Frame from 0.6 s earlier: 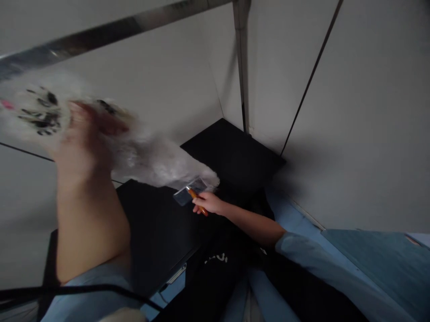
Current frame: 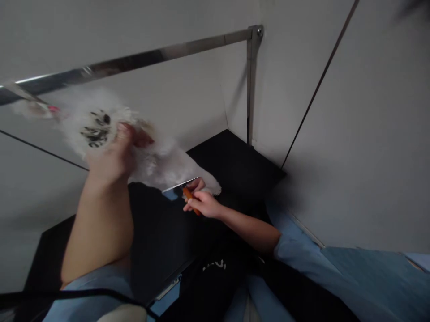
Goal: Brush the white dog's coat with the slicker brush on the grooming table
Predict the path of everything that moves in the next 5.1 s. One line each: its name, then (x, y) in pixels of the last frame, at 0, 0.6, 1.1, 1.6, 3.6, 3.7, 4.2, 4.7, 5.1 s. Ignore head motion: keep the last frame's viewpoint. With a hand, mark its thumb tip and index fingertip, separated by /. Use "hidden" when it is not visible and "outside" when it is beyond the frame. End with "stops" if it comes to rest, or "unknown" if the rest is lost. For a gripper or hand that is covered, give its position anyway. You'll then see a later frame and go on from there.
slicker brush with orange handle: (186, 192) (179, 185) (175, 210) (179, 201) (183, 214) (173, 198) (187, 213) (201, 191) (217, 215)
small white dog: (144, 152) (136, 159) (144, 174) hidden (142, 168) (142, 166) (142, 181) (133, 194) (145, 194)
left hand: (121, 122)/(143, 141) (115, 137)/(141, 148) (126, 160)/(145, 166) unknown
right hand: (187, 205)/(189, 207) (174, 205)/(180, 207) (168, 209)/(177, 212) (169, 208)/(175, 211) (188, 216)/(192, 220) (182, 215)/(185, 218) (185, 214)/(188, 219) (206, 205)/(207, 208) (222, 228)/(224, 220)

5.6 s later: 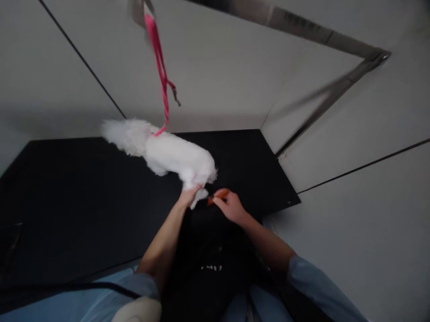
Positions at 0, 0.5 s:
slicker brush with orange handle: (215, 197) (221, 175)
right hand: (215, 197)/(215, 197) (219, 182)/(220, 182)

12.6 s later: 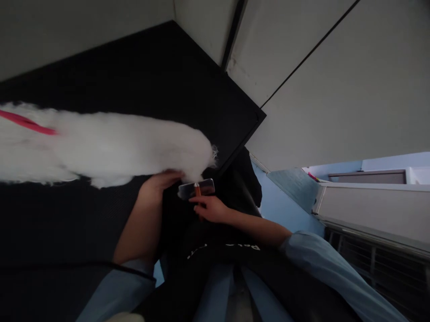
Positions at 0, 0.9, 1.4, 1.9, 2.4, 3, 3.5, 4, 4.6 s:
slicker brush with orange handle: (197, 190) (195, 220) (207, 194) (195, 183) (205, 166) (198, 193) (211, 162) (214, 160) (195, 182)
small white dog: (111, 148) (115, 147) (113, 146) (109, 148) (112, 147) (119, 150) (117, 152) (120, 151) (109, 150)
left hand: (183, 173)/(181, 163) (181, 166)/(181, 160) (192, 187)/(183, 180) (169, 186)/(169, 187) (160, 187)/(163, 182) (139, 194)/(149, 185) (136, 196)/(148, 187) (143, 196)/(152, 189) (182, 197)/(174, 201)
right hand: (194, 214)/(187, 206) (196, 226)/(184, 223) (207, 205)/(208, 199) (204, 157)/(207, 168) (219, 165)/(214, 162) (214, 178)/(208, 175) (222, 165)/(220, 161) (223, 165)/(219, 162) (196, 159)/(200, 161)

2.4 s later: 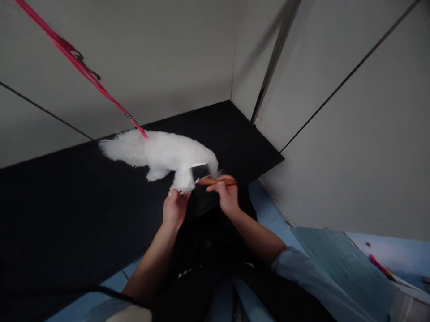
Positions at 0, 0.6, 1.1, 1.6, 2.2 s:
slicker brush with orange handle: (207, 179) (194, 195) (212, 176) (214, 176) (197, 189)
left hand: (176, 185)/(180, 184) (164, 187)/(172, 183) (162, 188)/(171, 185) (165, 189)/(172, 187) (188, 202)/(182, 204)
right hand: (216, 180)/(217, 179) (208, 188)/(208, 187) (218, 181)/(220, 180) (219, 181)/(220, 180) (204, 172)/(207, 176)

